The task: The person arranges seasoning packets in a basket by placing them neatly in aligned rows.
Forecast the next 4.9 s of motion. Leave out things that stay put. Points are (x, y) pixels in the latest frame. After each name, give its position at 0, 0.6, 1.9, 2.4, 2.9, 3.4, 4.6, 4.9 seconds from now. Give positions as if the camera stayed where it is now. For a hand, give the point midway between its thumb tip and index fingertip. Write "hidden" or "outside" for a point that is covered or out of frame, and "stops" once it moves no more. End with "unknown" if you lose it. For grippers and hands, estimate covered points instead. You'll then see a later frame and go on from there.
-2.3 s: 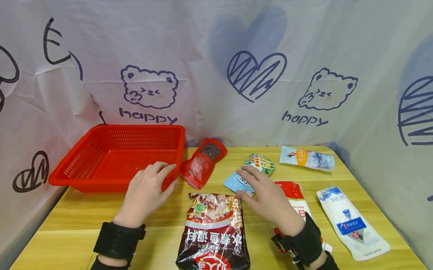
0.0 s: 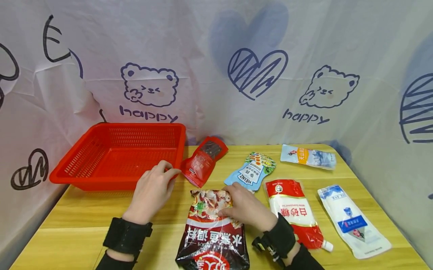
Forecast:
dark red fish seasoning packet: (213, 229) (217, 221) (218, 182) (215, 177) (212, 177) (211, 178) (204, 164) (205, 162)
left hand: (178, 174) (179, 173) (179, 173) (193, 156) (203, 149) (202, 150) (184, 139) (183, 139)
right hand: (218, 197) (222, 187) (232, 160) (226, 155) (223, 156) (221, 157) (222, 151) (219, 156)

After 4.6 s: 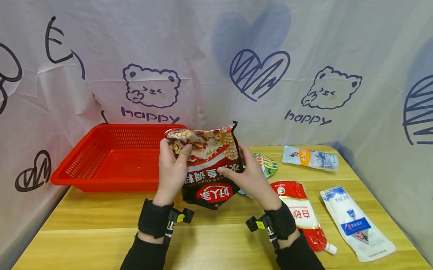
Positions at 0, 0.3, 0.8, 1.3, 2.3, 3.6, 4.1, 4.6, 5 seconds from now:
dark red fish seasoning packet: (206, 165) (207, 164) (209, 164) (215, 164) (223, 181) (215, 157) (218, 156) (218, 158) (219, 164)
left hand: (186, 140) (185, 140) (188, 139) (186, 139) (211, 165) (194, 147) (197, 147) (197, 147) (197, 150)
right hand: (224, 153) (221, 157) (225, 157) (231, 157) (227, 170) (238, 150) (237, 154) stops

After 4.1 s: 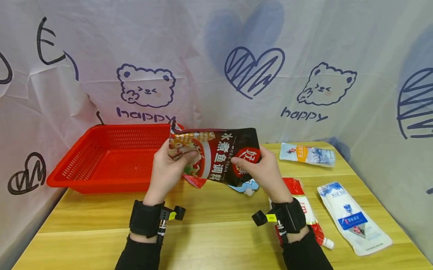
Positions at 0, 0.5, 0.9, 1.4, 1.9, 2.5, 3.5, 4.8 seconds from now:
dark red fish seasoning packet: (214, 154) (214, 157) (215, 162) (218, 168) (219, 165) (216, 152) (223, 149) (219, 185)
left hand: (193, 146) (193, 147) (193, 150) (202, 162) (199, 158) (192, 151) (199, 150) (211, 165)
right hand: (233, 152) (236, 152) (234, 154) (232, 159) (232, 157) (241, 143) (233, 147) (224, 172)

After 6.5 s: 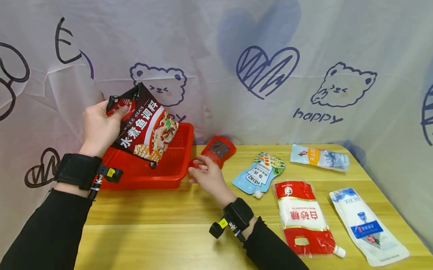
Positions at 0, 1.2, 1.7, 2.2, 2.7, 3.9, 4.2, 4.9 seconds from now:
dark red fish seasoning packet: (143, 124) (98, 146) (95, 148) (100, 148) (88, 145) stops
left hand: (131, 110) (90, 127) (74, 132) (92, 115) (145, 122) (188, 156) stops
right hand: (193, 161) (188, 160) (187, 160) (187, 160) (186, 162) (201, 180) (224, 171) (295, 177)

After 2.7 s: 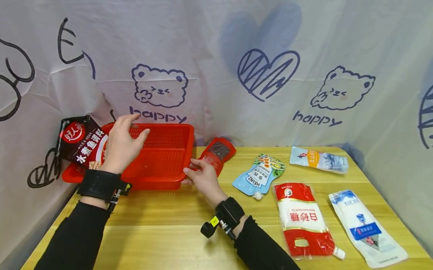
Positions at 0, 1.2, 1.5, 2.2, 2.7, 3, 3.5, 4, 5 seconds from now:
red and white sugar pouch with spout: (302, 218) (302, 218) (302, 218) (302, 218) (303, 219) (300, 218) (302, 217) (303, 214) (260, 191)
left hand: (147, 123) (189, 157) stops
right hand: (187, 163) (202, 181) (225, 173) (295, 178) (296, 195) (298, 193) (300, 189) (303, 185) (268, 163)

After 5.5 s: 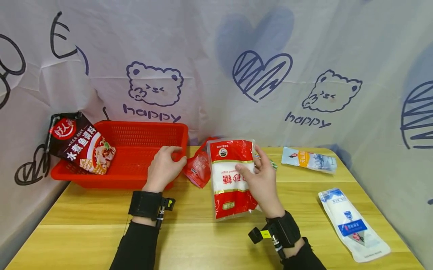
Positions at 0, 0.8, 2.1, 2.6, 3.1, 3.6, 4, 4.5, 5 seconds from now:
red and white sugar pouch with spout: (233, 178) (225, 187) (220, 174) (224, 176) (225, 186) (222, 172) (221, 161) (222, 162) (227, 163)
left hand: (184, 152) (214, 153) (202, 147) (204, 150) (209, 160) (201, 149) (195, 141) (196, 143) (203, 151)
right hand: (243, 153) (231, 160) (231, 172) (236, 176) (237, 181) (243, 161) (239, 165) (238, 167) (246, 166)

